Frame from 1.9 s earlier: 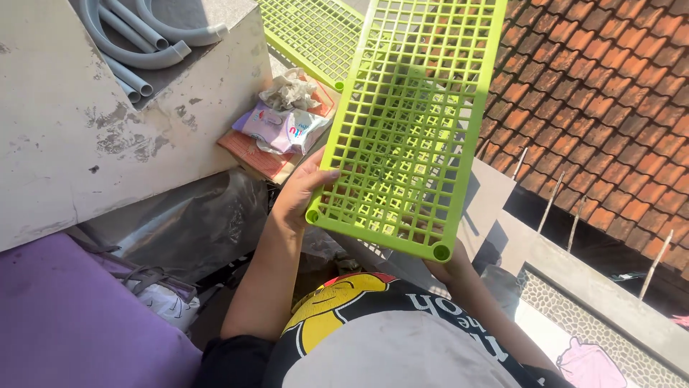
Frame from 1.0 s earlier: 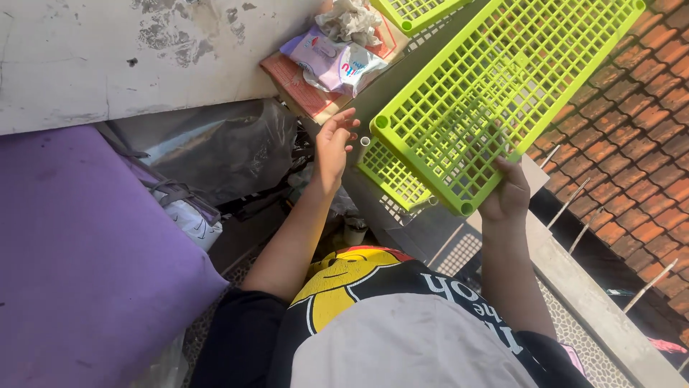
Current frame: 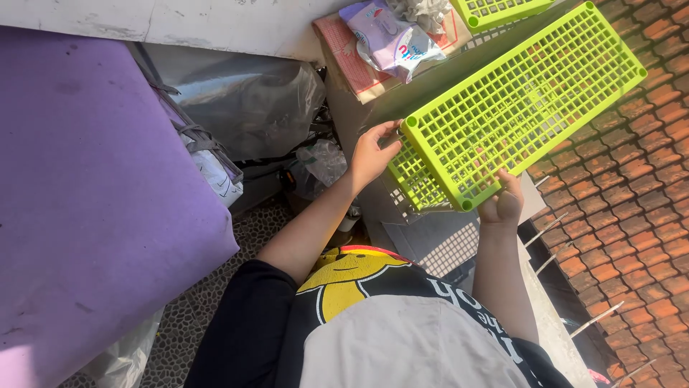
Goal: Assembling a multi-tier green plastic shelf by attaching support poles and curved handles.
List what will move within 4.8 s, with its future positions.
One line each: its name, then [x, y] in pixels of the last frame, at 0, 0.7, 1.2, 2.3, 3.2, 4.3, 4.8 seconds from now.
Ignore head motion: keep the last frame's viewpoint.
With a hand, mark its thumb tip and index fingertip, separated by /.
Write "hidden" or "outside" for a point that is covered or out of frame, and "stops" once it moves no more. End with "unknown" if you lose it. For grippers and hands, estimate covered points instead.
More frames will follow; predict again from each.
green plastic grid shelf panel: [524, 105] [524, 103] [525, 103] [535, 113] [529, 116] [525, 114] [510, 116]
left hand: [400, 144]/[401, 122] [395, 141]/[400, 122] [393, 140]/[401, 122] [415, 125]/[423, 115] [416, 127]/[423, 117] [424, 140]/[393, 107] [437, 215]/[436, 208]
right hand: [501, 172]/[505, 146] [499, 174]/[506, 147] [500, 175]/[508, 147] [510, 176]/[528, 147] [500, 181]/[514, 156] [486, 182]/[488, 174] [556, 166]/[564, 158]

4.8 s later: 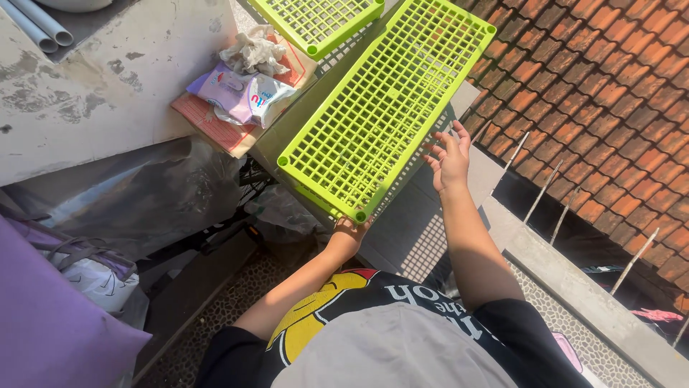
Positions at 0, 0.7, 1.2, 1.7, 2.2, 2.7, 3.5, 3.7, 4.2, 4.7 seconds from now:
green plastic grid shelf panel: [390, 106] [369, 123] [428, 135] [450, 157] [437, 159] [410, 131] [382, 116] [379, 113] [387, 109] [392, 107]
green shelf base with grey poles: [377, 145] [367, 158] [413, 175] [423, 209] [401, 199] [386, 169] [368, 155] [369, 153] [373, 150] [375, 154]
left hand: [368, 223]/[367, 217] [331, 231]/[332, 228] [324, 217]/[325, 223] [319, 129]/[322, 119] [339, 139]/[328, 121] [342, 188]/[371, 187] [308, 155]/[315, 151] [305, 153]/[313, 151] [302, 152]/[317, 151] [305, 153]/[322, 152]
right hand: [445, 134]/[454, 121] [494, 68]/[477, 65] [589, 132]/[564, 115] [566, 272]/[561, 248] [460, 282]/[475, 269] [362, 224]/[359, 209] [322, 215]/[319, 199] [399, 205]/[406, 191] [384, 192]/[411, 175] [385, 191]/[414, 172]

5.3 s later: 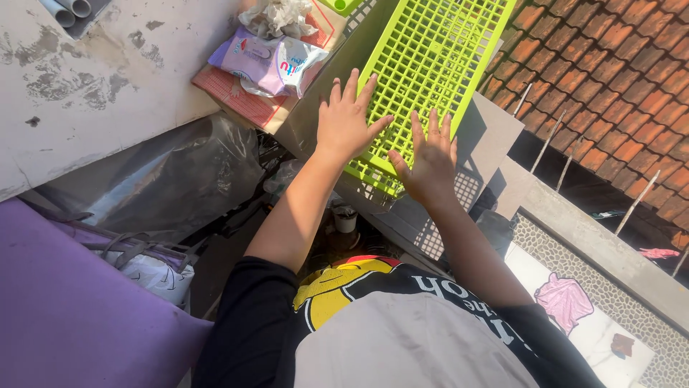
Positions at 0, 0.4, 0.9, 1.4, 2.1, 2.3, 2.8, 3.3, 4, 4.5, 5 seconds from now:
straight grey support pole: [73, 4] [73, 4] [73, 4] [73, 4] [73, 4] [73, 4] [80, 28] [102, 33] [275, 142] [313, 174] [325, 161]
straight grey support pole: [56, 10] [56, 10] [56, 10] [56, 10] [56, 10] [56, 10] [78, 51] [81, 41] [258, 155] [291, 176] [308, 194]
left hand: [391, 119]/[375, 72] [395, 127]/[377, 77] [389, 126]/[372, 81] [353, 116]/[350, 98] [255, 195]/[263, 195] [240, 223]/[237, 219] [242, 235]/[238, 227] [244, 222]/[240, 214] [226, 177]/[229, 138] [256, 203]/[303, 188] [320, 216]/[324, 218]
right hand: [391, 153]/[416, 115] [390, 159]/[412, 120] [377, 156]/[403, 111] [368, 156]/[382, 116] [215, 164]/[190, 126] [108, 125]/[54, 68] [47, 101]/[13, 73] [80, 87]/[34, 73] [295, 222]/[281, 225] [343, 173]/[330, 159] [311, 189]/[293, 187]

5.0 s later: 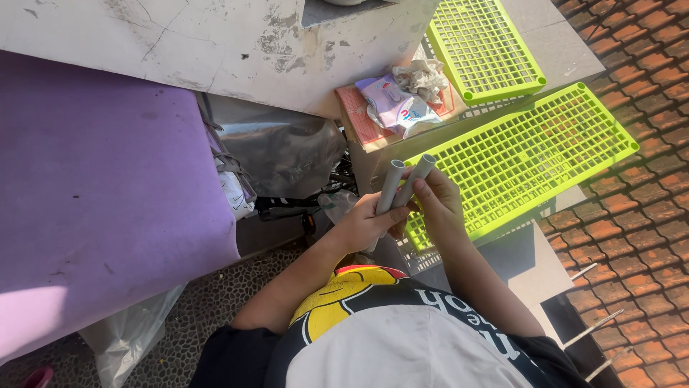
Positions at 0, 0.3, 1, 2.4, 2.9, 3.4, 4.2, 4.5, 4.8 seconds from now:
straight grey support pole: [409, 189] [410, 196] [486, 254] [483, 251] [484, 240] [480, 237] [474, 231] stops
straight grey support pole: [384, 203] [388, 214] [415, 238] [430, 223] [410, 207] [405, 200] [466, 175] [449, 152] [440, 146]
left hand: [406, 209]/[406, 214] [410, 215]/[420, 217] [451, 245]/[458, 236] [444, 228]/[448, 208] [416, 186]/[444, 200] [401, 178]/[436, 185] [402, 185]/[424, 207] [399, 182]/[400, 169] [419, 179]/[407, 155]
right hand: [415, 185]/[400, 178] [424, 194]/[435, 181] [479, 240]/[484, 232] [476, 233]/[471, 251] [465, 241]/[505, 245] [442, 226]/[448, 219] [476, 171]/[478, 154] [461, 128]/[452, 138] [442, 116]/[433, 131]

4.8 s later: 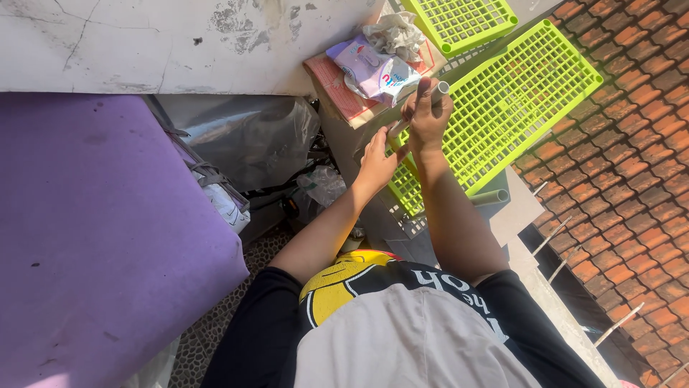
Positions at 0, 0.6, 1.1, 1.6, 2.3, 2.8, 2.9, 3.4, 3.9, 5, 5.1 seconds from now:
green plastic grid shelf panel: [495, 111] [495, 111] [495, 111] [495, 111] [505, 131] [552, 201] [556, 213] [574, 238] [540, 215] [520, 172] [517, 174]
green shelf base with grey poles: [465, 149] [465, 149] [465, 149] [465, 149] [474, 163] [505, 244] [507, 246] [519, 262] [489, 247] [466, 229] [460, 229]
straight grey support pole: [479, 199] [479, 199] [479, 199] [479, 199] [454, 190] [434, 150] [440, 151] [479, 112] [520, 78] hidden hidden
straight grey support pole: [420, 110] [415, 114] [411, 115] [396, 118] [399, 84] [461, 74] [476, 73] [558, 96] [559, 104] hidden hidden
left hand: [405, 149]/[387, 126] [403, 145]/[393, 122] [400, 145]/[395, 122] [399, 157]/[368, 139] [424, 175]/[422, 157] [416, 152]/[423, 153] [418, 150]/[425, 146] [417, 141]/[414, 136] [504, 197]/[496, 182] [483, 132]/[497, 142] [485, 129]/[497, 137]
right hand: [428, 82]/[418, 99] [411, 87]/[408, 105] [387, 128]/[423, 106] [536, 173]/[560, 156] [493, 169]/[494, 153] [586, 243]/[564, 220] [632, 287]/[618, 247] [608, 323]/[627, 305] [531, 264]/[543, 245] [577, 306]/[563, 287] [569, 296]/[545, 262]

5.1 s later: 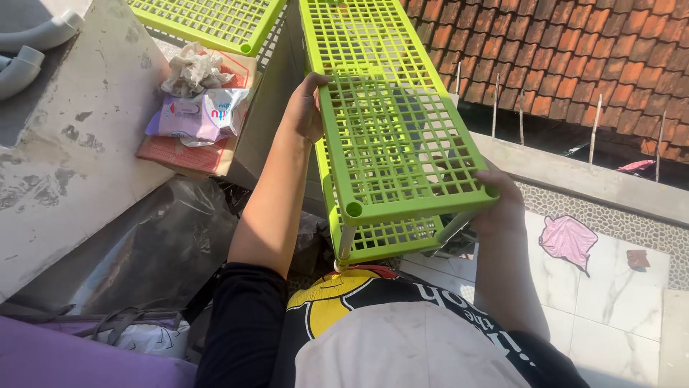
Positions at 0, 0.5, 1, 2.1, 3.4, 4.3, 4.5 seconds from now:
green plastic grid shelf panel: [382, 92] [373, 52] [345, 44] [339, 39] stops
green shelf base with grey poles: [371, 178] [365, 126] [348, 104] [344, 97] stops
straight grey support pole: hidden hidden hidden outside outside [353, 97] [389, 87]
straight grey support pole: hidden hidden hidden outside outside [308, 134] [288, 146]
left hand: [324, 76]/[344, 72] [294, 101]/[308, 94] [278, 136]/[279, 122] [160, 189]/[158, 178] [183, 181]/[185, 169] [330, 127]/[330, 102] [305, 129]/[315, 126]
right hand: [492, 168]/[463, 148] [420, 144]/[406, 112] [368, 142]/[369, 107] outside outside [346, 133]/[334, 120] [378, 111]/[378, 114]

